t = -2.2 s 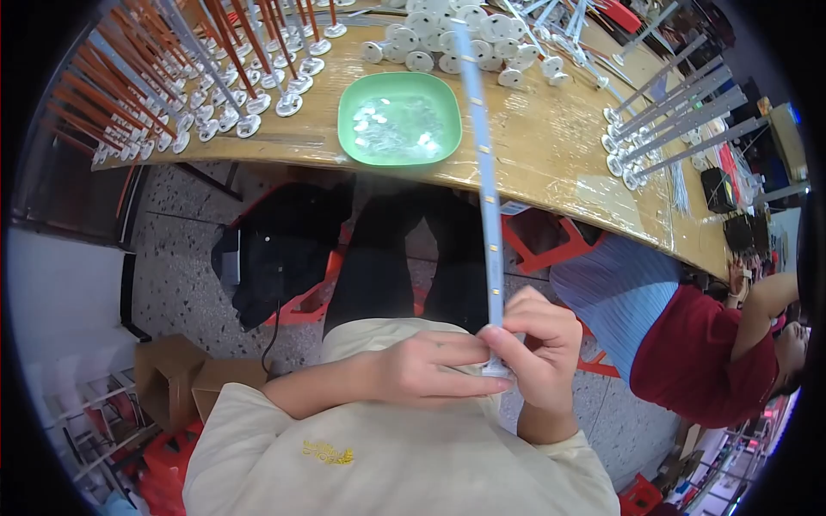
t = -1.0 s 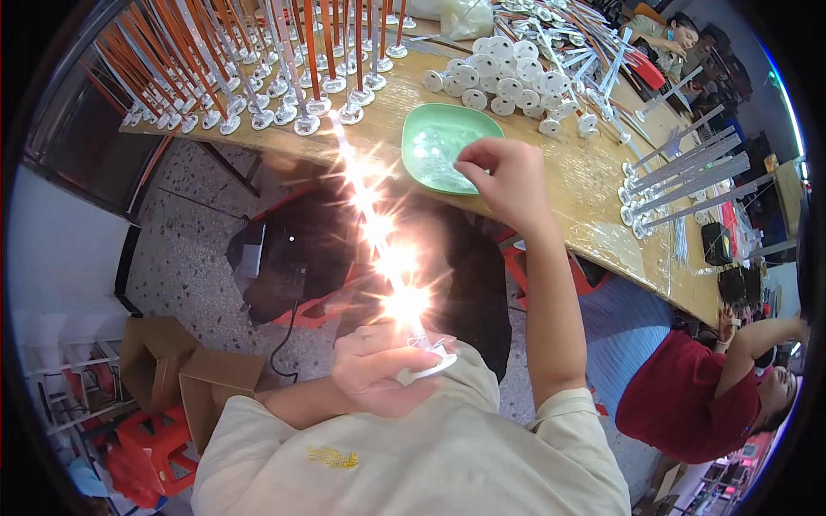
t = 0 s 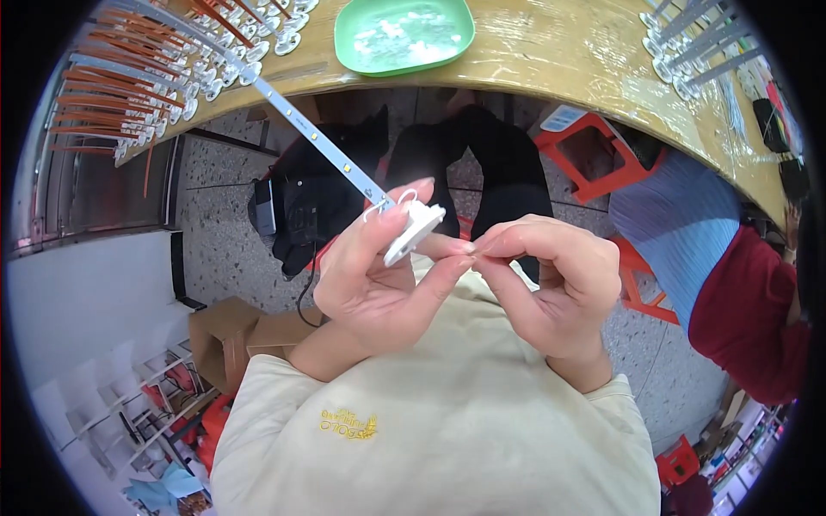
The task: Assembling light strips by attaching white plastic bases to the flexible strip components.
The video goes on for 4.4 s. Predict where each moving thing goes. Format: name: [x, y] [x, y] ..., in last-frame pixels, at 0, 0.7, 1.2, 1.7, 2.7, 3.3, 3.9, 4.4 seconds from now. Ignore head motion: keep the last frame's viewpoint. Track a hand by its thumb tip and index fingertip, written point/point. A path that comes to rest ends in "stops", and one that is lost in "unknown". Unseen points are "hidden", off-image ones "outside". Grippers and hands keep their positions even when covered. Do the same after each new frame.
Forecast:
LED strip with round white base: [329, 152] [360, 164] [340, 189] [355, 180] [367, 200] [444, 100] [628, 26] outside
small clear plastic tab: [471, 253] [470, 249] [462, 238] [454, 242] hidden hidden hidden hidden
left hand: [458, 265]/[403, 196] [402, 260]/[399, 167] [449, 249]/[444, 196] [426, 278]/[429, 200] [440, 285]/[451, 246] [482, 274]/[518, 253] [487, 104]/[481, 61] [310, 18]/[320, 48]
right hand: [476, 253]/[490, 246] [494, 252]/[500, 241] [483, 247]/[477, 229] [460, 249]/[477, 230] [488, 280]/[491, 288] [504, 286]/[541, 268] [653, 171]/[701, 165] outside

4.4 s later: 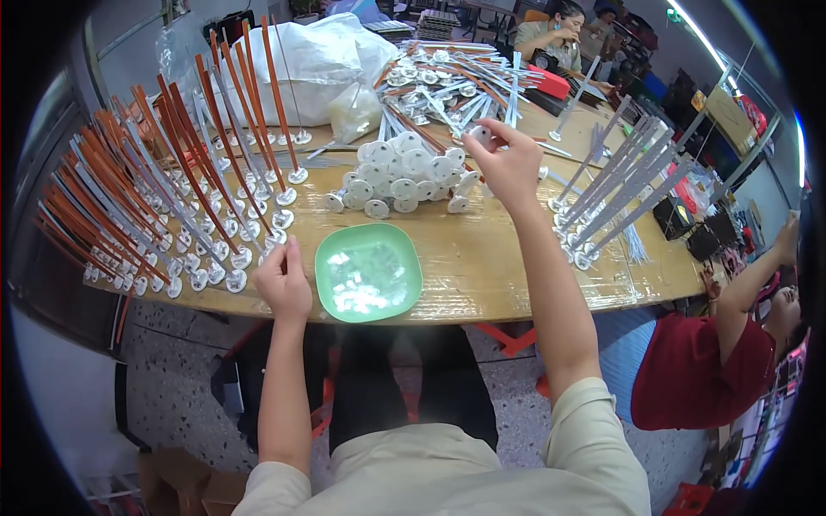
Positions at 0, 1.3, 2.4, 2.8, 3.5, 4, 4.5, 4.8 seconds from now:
LED strip with round white base: [241, 178] [542, 339] [283, 361] [320, 377] [512, 396] [365, 359] [357, 350] [358, 350]
small clear plastic tab: hidden hidden [387, 277] [434, 330] [492, 426] [410, 410] [433, 401] [436, 416]
left hand: [287, 239]/[294, 269] [485, 452]/[523, 444] [407, 457]/[409, 453] [419, 457]/[424, 450] [490, 445]/[482, 398] [403, 418]/[368, 398] [424, 404]/[402, 371] [434, 411]/[425, 382]
right hand: [464, 141]/[475, 126] [512, 409]/[519, 409] [398, 275]/[391, 267] [440, 332]/[441, 324] [498, 425]/[503, 417] [449, 344]/[451, 338] [439, 396]/[439, 387] [443, 413]/[445, 403]

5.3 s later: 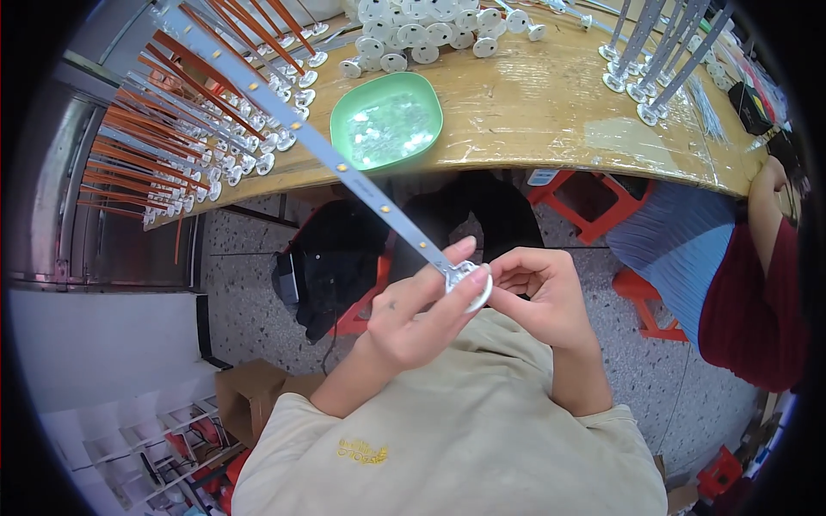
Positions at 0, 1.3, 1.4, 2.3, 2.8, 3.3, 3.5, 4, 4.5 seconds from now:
LED strip with round white base: [329, 157] [397, 162] [390, 160] [368, 219] [361, 271] [403, 210] [409, 213] [407, 207] [401, 213]
small clear plastic tab: hidden [495, 339] [491, 336] [507, 316] [493, 312] hidden hidden hidden hidden
left hand: [475, 288]/[480, 265] [494, 338]/[485, 313] [491, 340]/[476, 315] [452, 348]/[459, 276] [489, 352]/[479, 309] [459, 346]/[469, 294] [459, 342]/[466, 299] [477, 338]/[480, 301] [471, 343]/[473, 307]
right hand: [482, 289]/[483, 280] [507, 332]/[502, 327] [503, 331]/[498, 329] [517, 319]/[527, 316] [501, 334]/[516, 308] [489, 319]/[503, 305] [490, 317]/[502, 301] [491, 331]/[499, 314] [484, 330]/[492, 318]

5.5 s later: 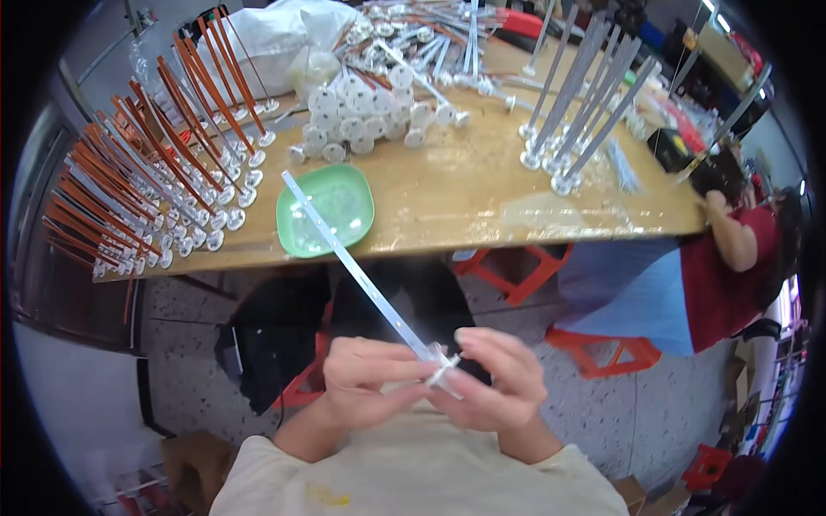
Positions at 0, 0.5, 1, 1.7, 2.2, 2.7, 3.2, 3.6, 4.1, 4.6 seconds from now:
LED strip with round white base: [361, 277] [420, 90] [370, 61] hidden hidden hidden hidden hidden hidden hidden
LED strip with round white base: [609, 126] [609, 126] [609, 126] [604, 129] [477, 256] [343, 262] [364, 300] [360, 281] [400, 272] [400, 276]
small clear plastic tab: hidden hidden hidden hidden hidden hidden hidden [324, 224] [342, 207] [337, 198]
left hand: [428, 384]/[432, 364] [416, 367]/[406, 337] [424, 358]/[423, 347] [456, 377]/[461, 367] [467, 402]/[490, 387] [408, 416]/[415, 409] [420, 433]/[419, 414] [420, 427]/[420, 405] [436, 427]/[443, 411] [451, 419]/[455, 401]
right hand: [431, 374]/[442, 371] [454, 128]/[475, 102] [368, 73]/[392, 61] [565, 169]/[566, 174] [474, 353]/[477, 357] [401, 258]/[406, 261] [336, 222]/[337, 211] [328, 224]/[327, 217] [341, 200]/[344, 200] [348, 181]/[344, 180]

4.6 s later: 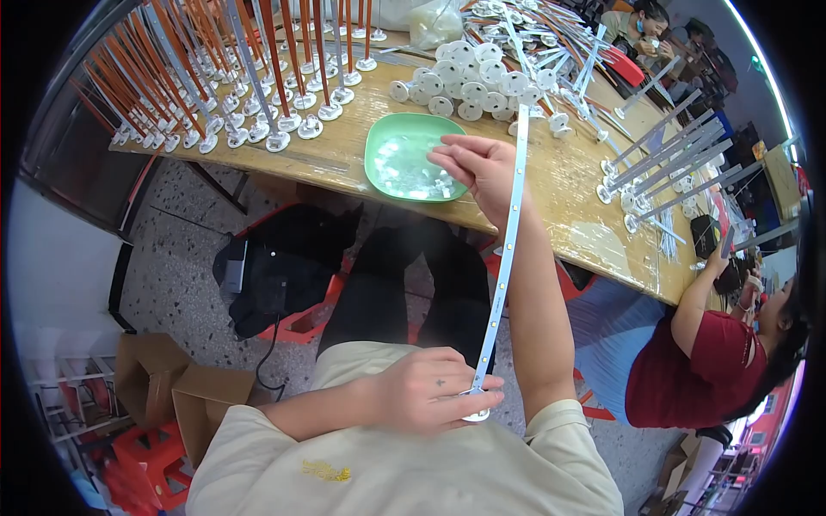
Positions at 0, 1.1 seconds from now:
LED strip with round white base: [507, 258] [555, 319]
small clear plastic tab: [431, 154] [510, 360]
left hand: [479, 410]/[498, 394] [495, 360]/[510, 335]
right hand: [453, 142]/[443, 139] [500, 362]/[517, 347]

